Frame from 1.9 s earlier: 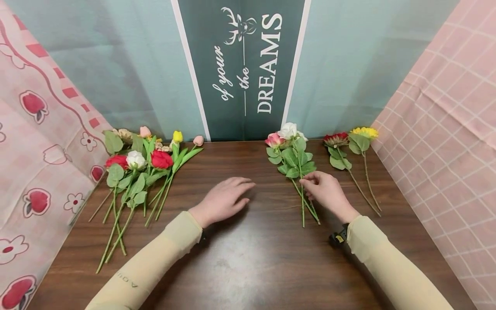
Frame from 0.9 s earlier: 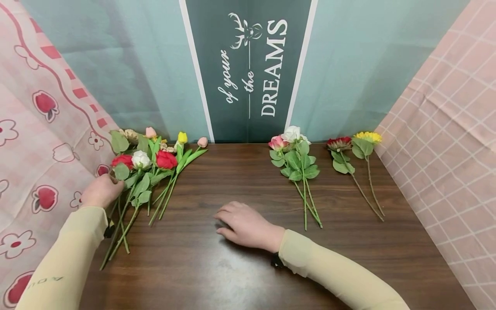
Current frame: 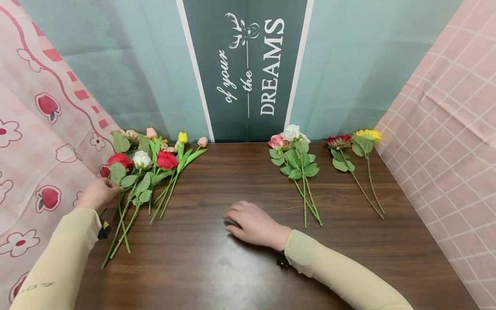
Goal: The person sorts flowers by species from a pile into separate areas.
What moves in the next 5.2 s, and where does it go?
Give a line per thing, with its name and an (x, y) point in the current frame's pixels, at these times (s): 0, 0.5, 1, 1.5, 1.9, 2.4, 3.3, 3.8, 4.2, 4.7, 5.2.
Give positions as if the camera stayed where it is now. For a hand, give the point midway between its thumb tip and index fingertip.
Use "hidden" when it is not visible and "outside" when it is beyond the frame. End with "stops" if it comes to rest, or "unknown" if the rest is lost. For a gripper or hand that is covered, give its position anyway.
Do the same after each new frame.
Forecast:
red rose: (118, 186) (120, 185) (117, 168) (167, 165) (238, 171) (264, 171) (270, 168) (283, 174) (284, 177) stops
left hand: (118, 192) (121, 200) (116, 174) (170, 167) (244, 173) (269, 173) (270, 174) (271, 192) (271, 197) (269, 197) (208, 176)
right hand: (228, 225) (228, 227) (229, 225) (237, 217) (259, 199) (270, 203) (285, 195) (298, 192) (299, 192) (298, 192) (271, 198)

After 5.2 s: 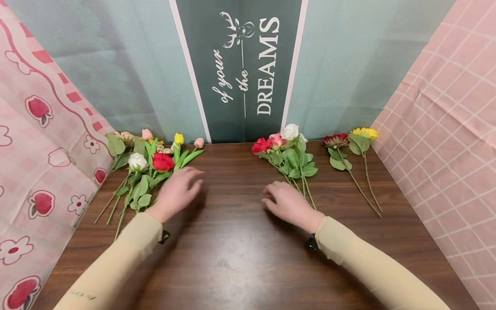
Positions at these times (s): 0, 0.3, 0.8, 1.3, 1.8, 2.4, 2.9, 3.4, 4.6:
white rose: (128, 201) (128, 201) (126, 202) (124, 203) (124, 190) (221, 172) (252, 175) (258, 174) (286, 172)
left hand: (205, 178) (142, 181) (130, 196) (127, 203) (128, 187) (221, 169) (254, 169) (263, 175) (273, 200)
right hand: (269, 199) (239, 215) (191, 227) (191, 224) (202, 218) (240, 205) (262, 207) (268, 206) (295, 181)

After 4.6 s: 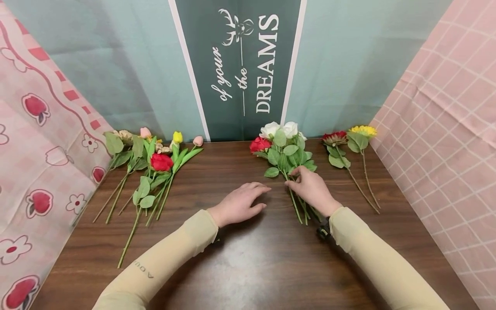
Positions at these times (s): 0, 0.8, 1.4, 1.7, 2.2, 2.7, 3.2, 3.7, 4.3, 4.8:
red rose: (145, 197) (145, 197) (144, 199) (144, 199) (147, 191) (203, 180) (250, 166) (269, 162) (279, 163) (283, 157)
left hand: (273, 198) (165, 187) (138, 217) (140, 216) (146, 208) (206, 194) (256, 176) (275, 179) (283, 181) (290, 173)
right hand: (295, 179) (247, 206) (189, 228) (186, 232) (201, 224) (225, 211) (256, 202) (270, 205) (278, 204) (308, 188)

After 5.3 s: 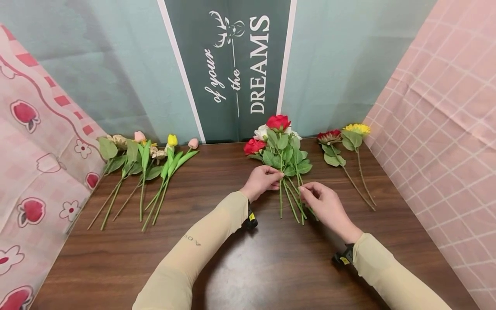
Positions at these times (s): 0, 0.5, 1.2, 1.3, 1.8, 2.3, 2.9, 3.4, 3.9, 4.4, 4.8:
beige sunflower: (105, 164) (105, 164) (105, 164) (105, 164) (102, 171) (106, 166) (144, 153) (222, 161) (250, 163) (284, 162) (340, 157)
left hand: (288, 176) (248, 171) (112, 172) (104, 176) (105, 184) (103, 174) (153, 159) (227, 171) (258, 173) (288, 178) (325, 216)
right hand: (306, 190) (297, 188) (236, 208) (228, 212) (215, 220) (225, 218) (230, 215) (243, 203) (261, 202) (293, 194) (350, 183)

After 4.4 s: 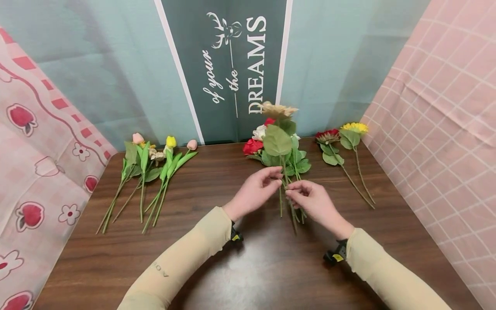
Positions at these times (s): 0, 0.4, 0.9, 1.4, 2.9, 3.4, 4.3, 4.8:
beige sunflower: (284, 162) (339, 156) (358, 164) stops
pink tulip: (143, 174) (143, 174) (143, 174) (143, 174) (143, 174) (142, 174) (196, 172) (243, 163)
left hand: (288, 177) (324, 214) (332, 229) (328, 227) (146, 171) (145, 179) (201, 176) (251, 168)
right hand: (293, 193) (349, 181) (371, 184) (371, 180) (217, 207) (201, 214) (234, 208) (254, 209)

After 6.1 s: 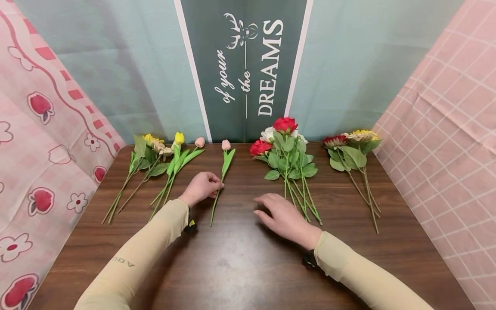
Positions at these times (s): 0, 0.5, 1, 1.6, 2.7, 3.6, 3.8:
yellow tulip: (174, 173) (174, 173) (174, 173) (171, 174) (233, 167) (256, 173) (251, 177)
left hand: (225, 187) (221, 188) (178, 178) (173, 178) (240, 172) (262, 181) (256, 182)
right hand: (259, 208) (256, 209) (223, 207) (208, 209) (248, 206) (260, 214) (259, 215)

